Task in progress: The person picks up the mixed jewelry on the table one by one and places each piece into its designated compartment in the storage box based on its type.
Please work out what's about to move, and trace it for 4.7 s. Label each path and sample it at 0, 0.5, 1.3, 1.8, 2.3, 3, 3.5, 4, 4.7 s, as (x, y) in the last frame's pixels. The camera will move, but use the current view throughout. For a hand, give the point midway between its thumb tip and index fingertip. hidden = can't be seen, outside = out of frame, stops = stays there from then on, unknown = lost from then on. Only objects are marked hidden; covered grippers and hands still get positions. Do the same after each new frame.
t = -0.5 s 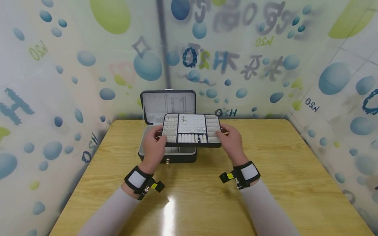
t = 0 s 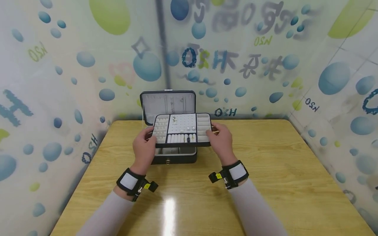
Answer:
compartmented jewelry tray: (182, 130) (180, 130) (173, 135) (171, 136) (170, 137) stops
left hand: (149, 131) (147, 131) (141, 134) stops
right hand: (205, 127) (203, 126) (196, 132) (193, 133) (192, 135) stops

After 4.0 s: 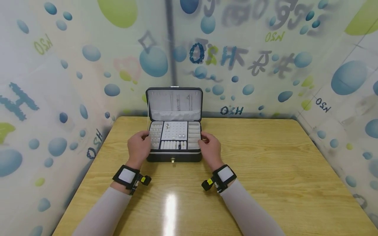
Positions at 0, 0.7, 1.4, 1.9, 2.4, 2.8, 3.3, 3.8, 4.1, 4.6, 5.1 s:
navy jewelry box with hinged lid: (175, 120) (175, 120) (175, 120) (175, 120) (175, 120) (175, 120) (175, 120) (175, 120) (175, 120) (167, 116) (168, 115)
left hand: (145, 133) (146, 133) (145, 133) (147, 138) (148, 145) (149, 146) (148, 141) (145, 125) (143, 114) stops
right hand: (197, 135) (197, 136) (195, 139) (195, 139) (195, 139) (195, 139) (195, 139) (204, 127) (199, 119) stops

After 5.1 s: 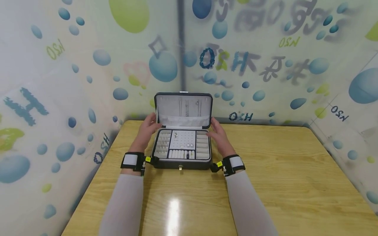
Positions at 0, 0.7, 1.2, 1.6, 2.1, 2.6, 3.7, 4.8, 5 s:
navy jewelry box with hinged lid: (183, 127) (182, 129) (182, 131) (182, 133) (181, 137) (182, 140) (181, 145) stops
left hand: (154, 118) (150, 117) (148, 118) (148, 120) (146, 127) (148, 134) (150, 147) stops
right hand: (206, 124) (209, 121) (211, 121) (211, 122) (210, 129) (209, 134) (207, 146) stops

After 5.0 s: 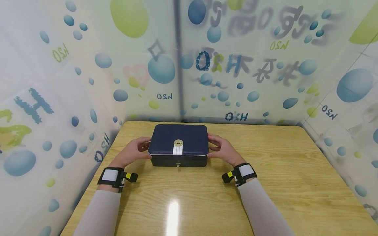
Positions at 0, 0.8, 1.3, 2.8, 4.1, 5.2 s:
left hand: (150, 147) (150, 146) (150, 146) (156, 142) (168, 146) (172, 163)
right hand: (203, 145) (203, 144) (203, 143) (195, 144) (184, 149) (179, 168)

